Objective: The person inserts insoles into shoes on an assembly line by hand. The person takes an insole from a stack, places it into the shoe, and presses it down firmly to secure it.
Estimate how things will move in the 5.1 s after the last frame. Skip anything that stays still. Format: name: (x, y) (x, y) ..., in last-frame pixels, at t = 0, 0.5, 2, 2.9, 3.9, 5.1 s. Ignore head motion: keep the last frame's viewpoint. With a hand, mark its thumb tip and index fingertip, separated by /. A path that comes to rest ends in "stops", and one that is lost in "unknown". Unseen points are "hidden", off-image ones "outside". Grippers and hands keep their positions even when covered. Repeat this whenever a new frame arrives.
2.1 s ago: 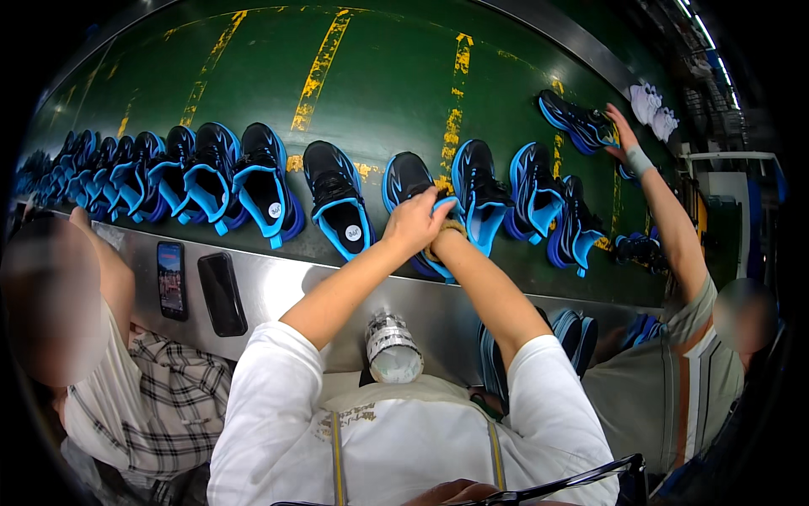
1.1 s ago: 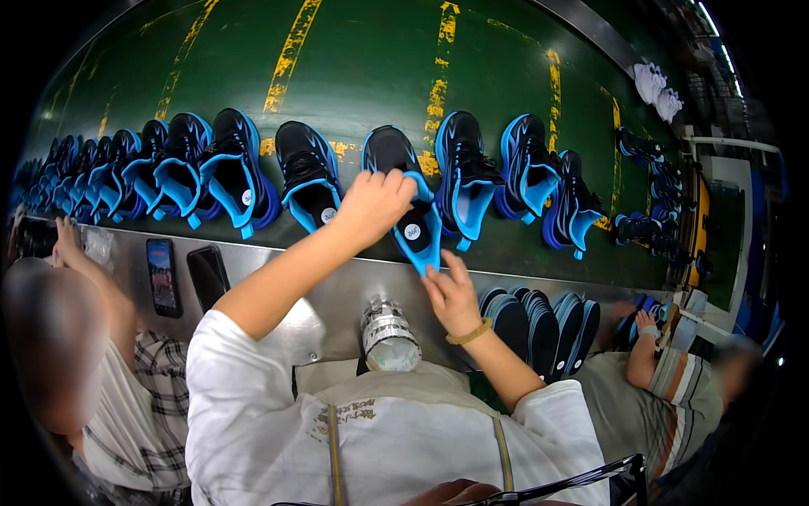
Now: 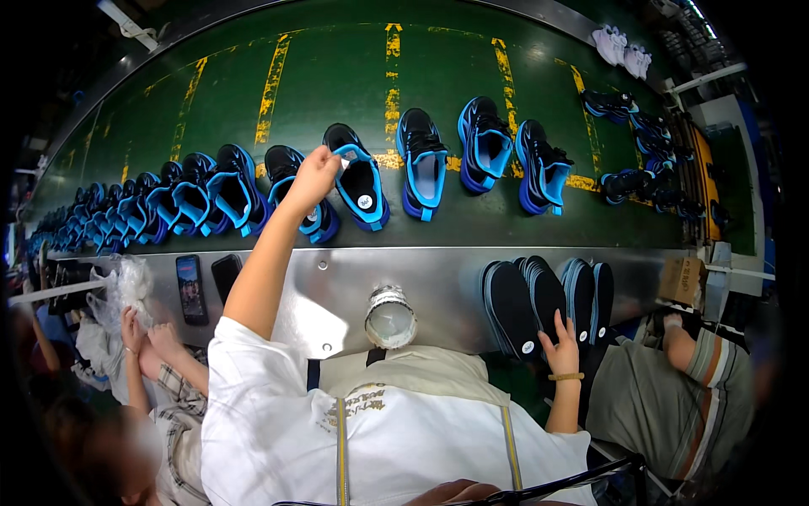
black and blue sneaker: (422, 162) (421, 162) (428, 180) (430, 172) stops
black and blue sneaker: (484, 144) (484, 144) (484, 144) (484, 144) (484, 144) (491, 175)
black insole with blue underside: (578, 301) (585, 255) (435, 182) (442, 193) (453, 186) (453, 186)
black insole with blue underside: hidden hidden hidden hidden (547, 288) (509, 182)
left hand: (339, 155)/(331, 162) (421, 169)/(411, 145) (434, 149)/(420, 163) (439, 168)/(435, 151) (397, 141)/(403, 148) (502, 146)/(481, 158)
right hand: (544, 333)/(558, 310) (578, 275)/(581, 266) (432, 196)/(435, 196) (432, 222)/(453, 223) (537, 286)/(545, 272) (524, 200)/(523, 196)

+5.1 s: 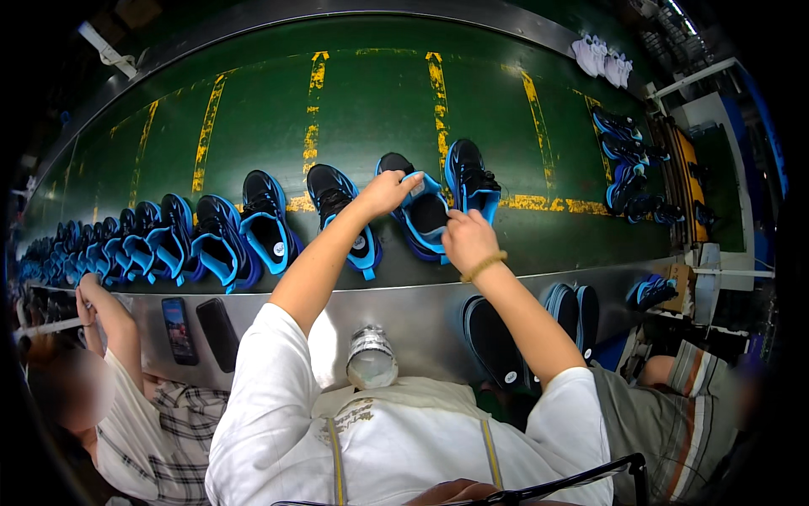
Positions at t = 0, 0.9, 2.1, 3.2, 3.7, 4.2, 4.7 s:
left hand: (421, 176)/(404, 191) (426, 179)/(408, 194) (435, 186)/(419, 189) (418, 208)/(412, 199) (410, 201)/(407, 195) (415, 193)/(409, 189) (405, 163)/(403, 180)
right hand: (448, 234)/(449, 229) (423, 222)/(424, 221) (427, 236)/(415, 225) (447, 268)/(448, 252) (441, 263)/(442, 246) (561, 349)/(572, 333) (563, 355)/(578, 333)

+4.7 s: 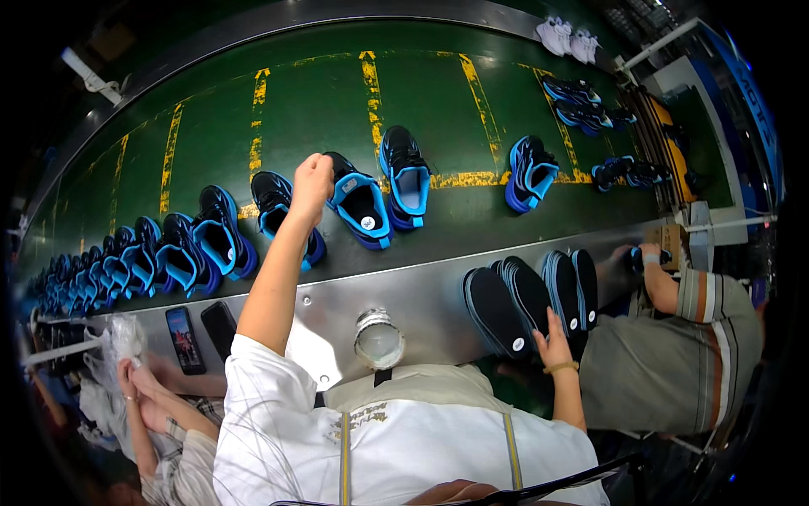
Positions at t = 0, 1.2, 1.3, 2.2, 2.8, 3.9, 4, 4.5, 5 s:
black and blue sneaker: (403, 176) (422, 188) (423, 187) (424, 193) (421, 188) (429, 192) stops
black and blue sneaker: (531, 173) (531, 173) (531, 173) (531, 173) (531, 173) (531, 173) (531, 173) (524, 172) (499, 191)
black insole with blue underside: (531, 299) (432, 196) (433, 196) (430, 203) (437, 206) (448, 201) stops
black insole with blue underside: hidden hidden hidden (514, 304) (514, 304) (517, 297) (514, 298) (550, 271) (525, 206)
left hand: (330, 156)/(329, 172) (428, 166)/(409, 178) (432, 166)/(411, 178) (432, 173)/(412, 187) (428, 183)/(423, 173) (436, 133)/(437, 141) (469, 134)/(467, 141) (528, 159)/(522, 143) (503, 167)/(479, 171)
right hand: (536, 334)/(551, 308) (435, 217)/(446, 207) (438, 225)/(448, 215) (437, 223)/(432, 214) (432, 239)/(448, 234) (527, 330)/(535, 310) (526, 339)/(538, 318) (569, 302)/(571, 283) (546, 218)/(547, 217)

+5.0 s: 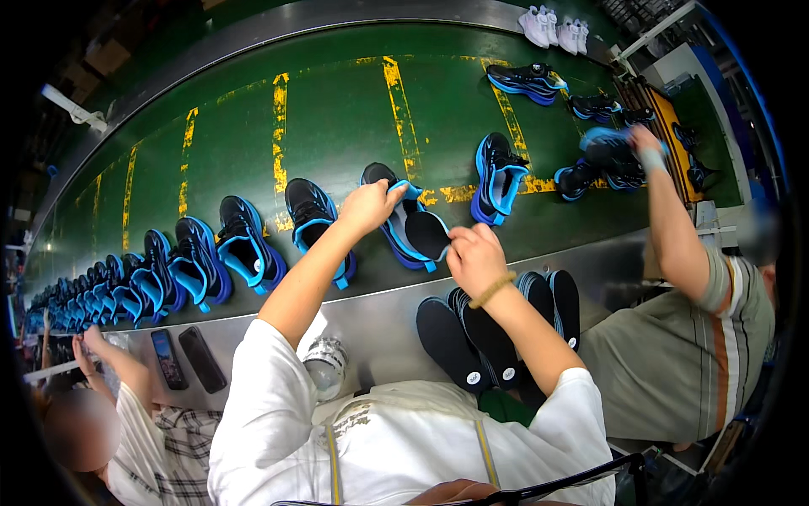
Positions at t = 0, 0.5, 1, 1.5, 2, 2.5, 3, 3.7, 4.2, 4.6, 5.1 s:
black insole with blue underside: (429, 235) (408, 220) (411, 222) hidden hidden hidden hidden (423, 224) (420, 226) (423, 242) (419, 222)
left hand: (403, 189)/(381, 196) (397, 181)/(386, 201) (406, 188)/(386, 205) (405, 190)/(395, 209) (421, 192)/(407, 196) (437, 215)/(423, 200) (416, 185)/(399, 188) (410, 197)/(406, 192) (407, 203)/(403, 199) (403, 250)/(400, 246) (392, 196)/(387, 196)
right hand: (451, 251)/(454, 249) (403, 238)/(412, 226) (413, 237)/(413, 236) (425, 248)/(417, 236) (417, 232)/(411, 223) (399, 225)/(396, 214) (411, 232)/(414, 226) (428, 263)/(432, 250) (435, 261)/(440, 253) (441, 297)/(439, 283) (470, 267)/(468, 249)

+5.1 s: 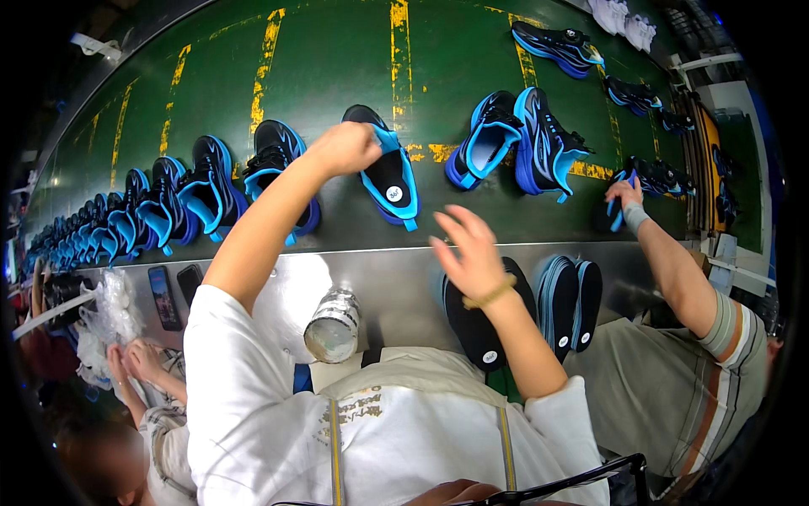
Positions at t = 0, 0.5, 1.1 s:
black and blue sneaker: (484, 140) (484, 140) (457, 161)
black insole with blue underside: hidden (516, 304) (555, 248)
left hand: (367, 147)/(363, 146) (475, 103)/(444, 112) (467, 134)/(449, 127)
right hand: (439, 242)/(441, 221) (509, 345)/(532, 316) (559, 252)/(556, 254)

